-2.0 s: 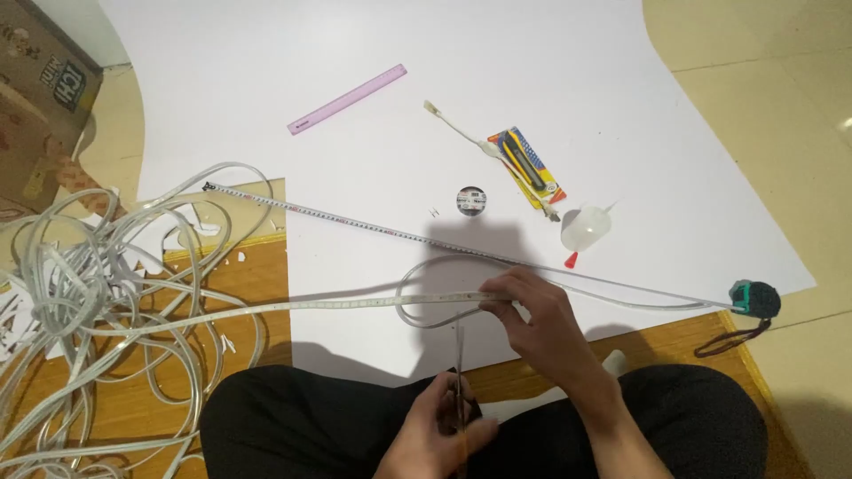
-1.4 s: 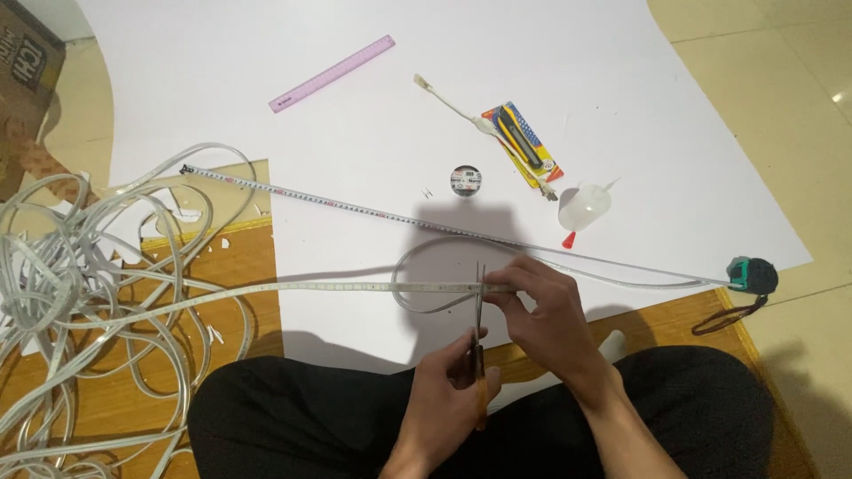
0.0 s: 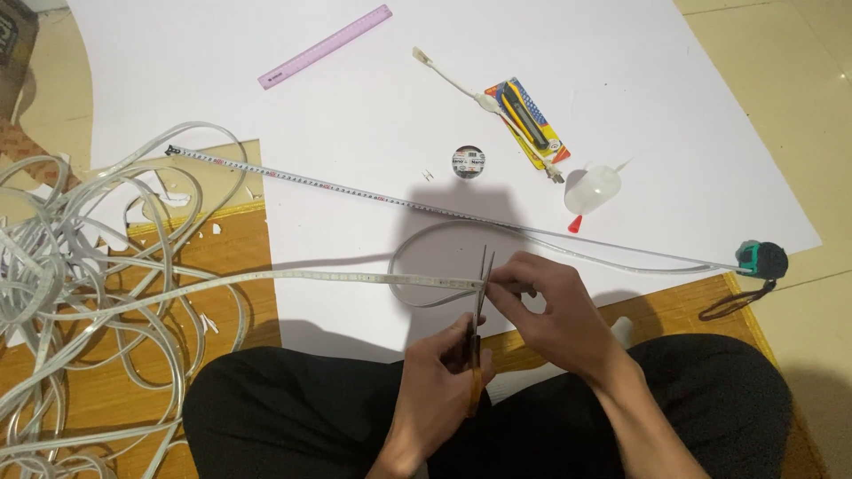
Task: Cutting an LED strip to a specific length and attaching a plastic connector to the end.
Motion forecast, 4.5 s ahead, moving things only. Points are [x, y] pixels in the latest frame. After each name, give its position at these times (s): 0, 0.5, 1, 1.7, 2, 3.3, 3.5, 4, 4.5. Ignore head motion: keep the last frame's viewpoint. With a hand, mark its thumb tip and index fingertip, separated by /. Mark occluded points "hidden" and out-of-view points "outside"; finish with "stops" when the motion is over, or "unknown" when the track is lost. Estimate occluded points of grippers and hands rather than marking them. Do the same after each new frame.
left hand: [488, 360]/[482, 323] [487, 375]/[475, 314] [488, 369]/[485, 327] [491, 366]/[482, 328] [490, 366]/[486, 329] [484, 362]/[486, 342] [486, 364]/[484, 337] [485, 365]/[471, 323] [483, 365]/[471, 323]
right hand: [489, 298]/[486, 296] [484, 309]/[482, 314] [484, 306]/[482, 311] [486, 303]/[483, 308] [486, 301]/[483, 306] [478, 309]/[475, 311] stops

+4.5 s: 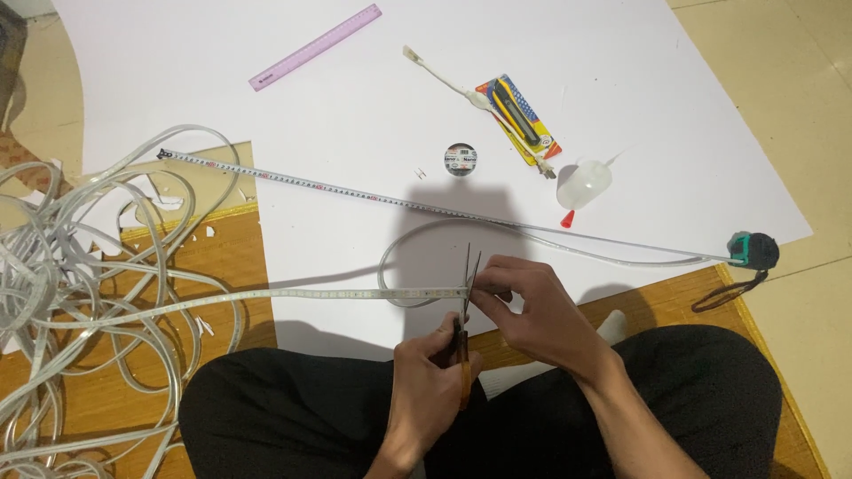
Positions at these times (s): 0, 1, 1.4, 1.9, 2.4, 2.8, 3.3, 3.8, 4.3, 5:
left hand: [475, 361]/[463, 320] [471, 357]/[469, 346] [475, 361]/[465, 312] [473, 360]/[474, 336] [472, 355]/[469, 325] [472, 357]/[467, 322] [473, 359]/[466, 324] [471, 355]/[470, 335] [472, 356]/[478, 345] [473, 357]/[478, 338]

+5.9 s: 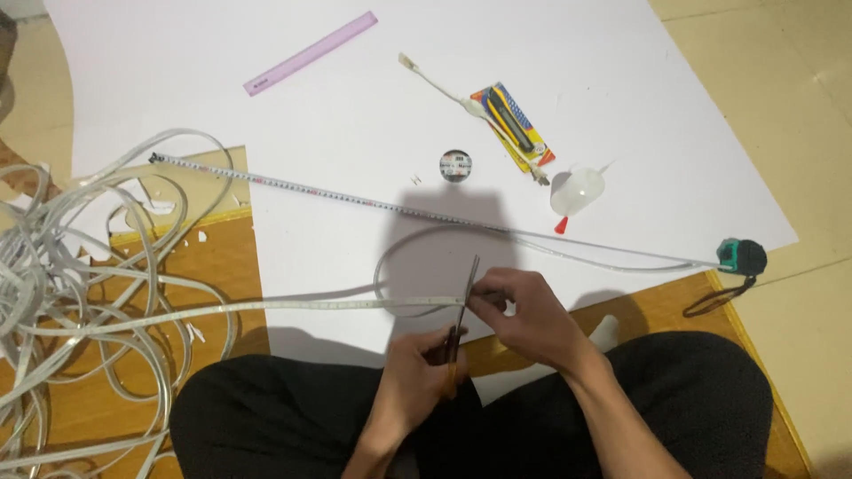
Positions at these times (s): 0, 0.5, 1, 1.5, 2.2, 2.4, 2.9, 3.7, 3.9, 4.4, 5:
orange-handled scissors: [457, 333] [388, 320] [362, 302] [117, 300] [29, 462] [80, 372] [147, 358] [199, 348] stops
green and black tape measure: [741, 257] [741, 257] [741, 257] [741, 257] [741, 257] [741, 257] [741, 257] [741, 257] [741, 257] [741, 247] [724, 257]
short piece of white LED strip: [431, 230] [428, 224] [427, 230] [424, 226] [413, 236] [415, 236] [414, 235] [423, 217] [430, 221] [450, 214] [450, 214]
long tangled white LED strip: [37, 287] [34, 283] [44, 290] [45, 283] [48, 299] [74, 285] stops
left hand: [464, 365]/[472, 336] [397, 342]/[423, 314] [350, 313]/[361, 290] [112, 345]/[112, 305] outside/[49, 457] [112, 394]/[114, 388] [157, 366]/[154, 367] [404, 219]/[408, 210] [405, 215]/[407, 215] [417, 224]/[418, 219] [381, 254]/[392, 241]
right hand: [471, 308]/[463, 307] [498, 284]/[493, 282] [507, 276]/[500, 276] [502, 283]/[498, 272] [494, 296]/[488, 286] [494, 297]/[490, 290] [497, 302]/[492, 302] [492, 317]/[497, 321] [494, 327]/[496, 328] [525, 378]/[500, 342] [709, 241]/[727, 231]

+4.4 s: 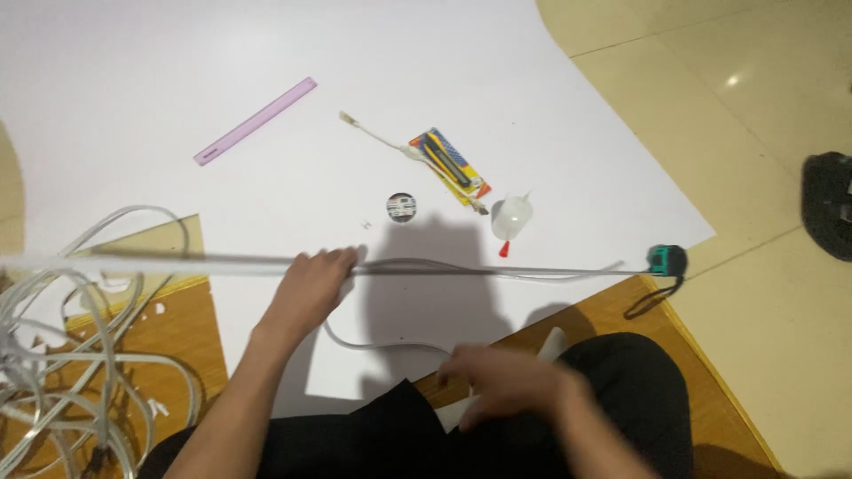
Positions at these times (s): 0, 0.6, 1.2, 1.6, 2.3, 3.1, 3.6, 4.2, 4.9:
green and black tape measure: [667, 261] [663, 265] [657, 257] [634, 270] [617, 261] [528, 270] [501, 283] [524, 274] [540, 281]
left hand: [346, 273]/[348, 268] [314, 308]/[325, 293] [269, 305]/[266, 289] [202, 315]/[207, 298] [222, 309]/[220, 294] [434, 287]/[448, 293] [456, 297]/[464, 304] [416, 280]/[411, 255] [113, 248]/[122, 226]
right hand: [467, 427]/[443, 388] [642, 254]/[660, 241] [634, 263]/[653, 256] [610, 271]/[626, 273] [605, 249]/[610, 266] [517, 270]/[514, 267] [477, 308]/[482, 290] [509, 306]/[513, 298] [526, 305]/[544, 302]

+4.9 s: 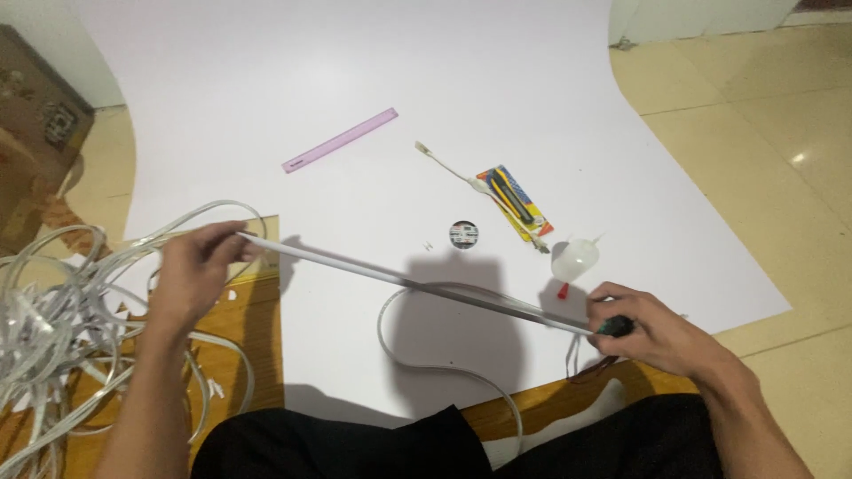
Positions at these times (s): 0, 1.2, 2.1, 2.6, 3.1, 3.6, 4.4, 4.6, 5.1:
green and black tape measure: [612, 323] [594, 326] [580, 321] [708, 308] [719, 291] [715, 299] stops
short piece of white LED strip: [426, 286] [426, 286] [426, 286] [426, 286] [426, 286] [497, 241] [433, 383] [434, 374] [420, 345]
left hand: [236, 245]/[243, 228] [474, 296]/[480, 298] [554, 344]/[553, 344] [427, 332]/[430, 330] [426, 366]/[445, 359] [470, 387]/[476, 391] [90, 363]/[67, 364] [85, 371]/[74, 368] [84, 343]/[128, 351]
right hand: [592, 347]/[608, 347] [577, 358]/[565, 314] [566, 353]/[552, 308] [687, 325]/[700, 316] [702, 298]/[730, 299] [655, 351]/[656, 350] [743, 334]/[742, 338] [730, 335]/[732, 335] [619, 358]/[606, 320]

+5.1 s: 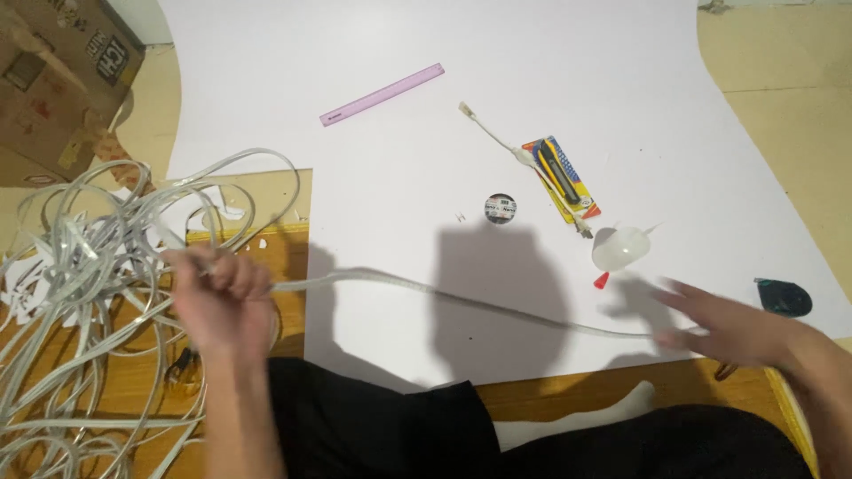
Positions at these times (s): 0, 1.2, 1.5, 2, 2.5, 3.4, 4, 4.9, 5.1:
short piece of white LED strip: [459, 298] [430, 333] [470, 307] [470, 326] [450, 285] [438, 307] [490, 271] [505, 261] [503, 293]
left hand: [164, 251]/[202, 262] [103, 245]/[168, 255] [153, 256]/[200, 258] [191, 244]/[203, 248] [135, 227]/[160, 251] [153, 263]/[150, 281] [329, 239]/[334, 265] [127, 270]/[133, 301] [119, 246]/[132, 276]
right hand: [664, 335]/[654, 297] [428, 349]/[398, 330] [408, 304]/[391, 283] [405, 325]/[389, 325] [463, 335]/[450, 265] [679, 346]/[690, 365] [691, 205]/[682, 189] unknown

